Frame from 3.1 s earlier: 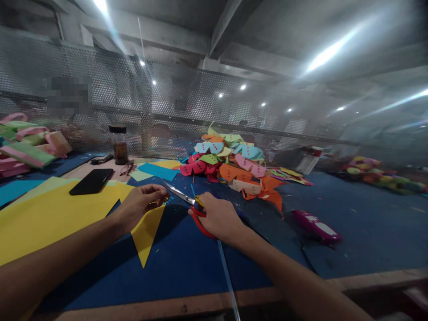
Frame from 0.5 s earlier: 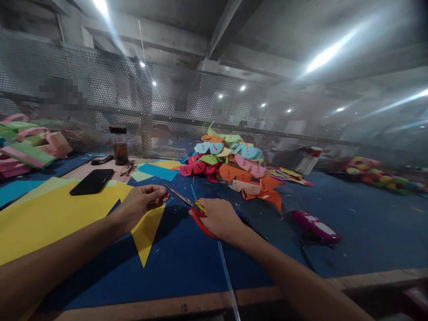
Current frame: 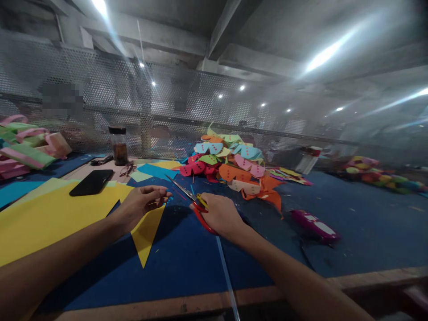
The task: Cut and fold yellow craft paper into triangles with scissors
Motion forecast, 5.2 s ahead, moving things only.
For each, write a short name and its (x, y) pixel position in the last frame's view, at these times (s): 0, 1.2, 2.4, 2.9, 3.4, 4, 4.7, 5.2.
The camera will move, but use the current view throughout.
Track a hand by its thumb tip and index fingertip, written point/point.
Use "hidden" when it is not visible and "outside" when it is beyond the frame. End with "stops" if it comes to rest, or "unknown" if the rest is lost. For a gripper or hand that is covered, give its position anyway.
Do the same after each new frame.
scissors with red and yellow handles: (194, 200) (201, 194) (209, 186) (210, 190) (206, 190) (205, 191) (206, 190) (203, 178)
left hand: (169, 191)/(166, 191) (161, 198)/(164, 198) (158, 198)/(164, 202) (155, 200)/(162, 202) (156, 199)/(161, 200) (154, 203)/(164, 199) (160, 204)/(168, 205) (160, 203)/(167, 206)
right hand: (193, 205)/(201, 207) (214, 190)/(210, 187) (218, 187)/(215, 186) (218, 190)/(216, 188) (215, 192)/(213, 190) (211, 193)/(211, 192) (208, 194)/(212, 193) (201, 183)/(205, 180)

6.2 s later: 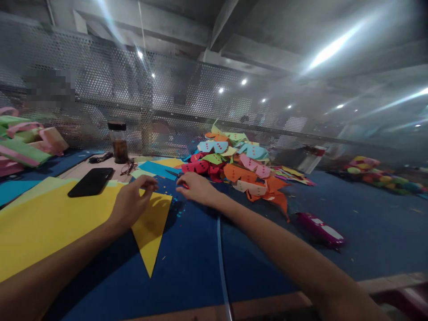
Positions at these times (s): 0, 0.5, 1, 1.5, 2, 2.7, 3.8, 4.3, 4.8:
scissors with red and yellow handles: (179, 177) (188, 180) stops
yellow paper triangle: (150, 226) (149, 221) (150, 222) (149, 217) (151, 215) (150, 214) (168, 186) (153, 255) (156, 259)
left hand: (154, 186)/(157, 185) (150, 183)/(152, 183) (148, 185)/(151, 185) (139, 185)/(144, 184) (136, 180)/(146, 181) (138, 178)/(145, 178) (140, 167)/(139, 170) (138, 222)/(139, 228) unknown
right hand: (177, 190)/(177, 185) (135, 282)/(144, 236) (136, 283)/(143, 235) (140, 283)/(144, 240) (142, 266)/(153, 227) (145, 265)/(157, 239) (205, 171)/(203, 174) (196, 211)/(193, 215) (181, 219)/(183, 220)

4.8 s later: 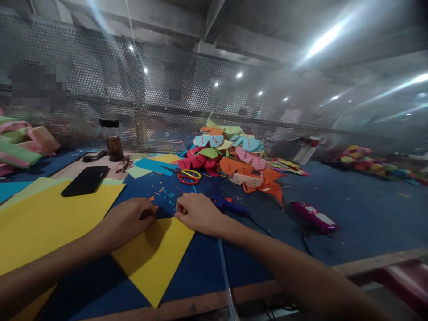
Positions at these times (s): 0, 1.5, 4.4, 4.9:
right hand: (178, 213)/(181, 214) (185, 213)/(180, 214) (197, 211)/(183, 214) (204, 211)/(184, 215)

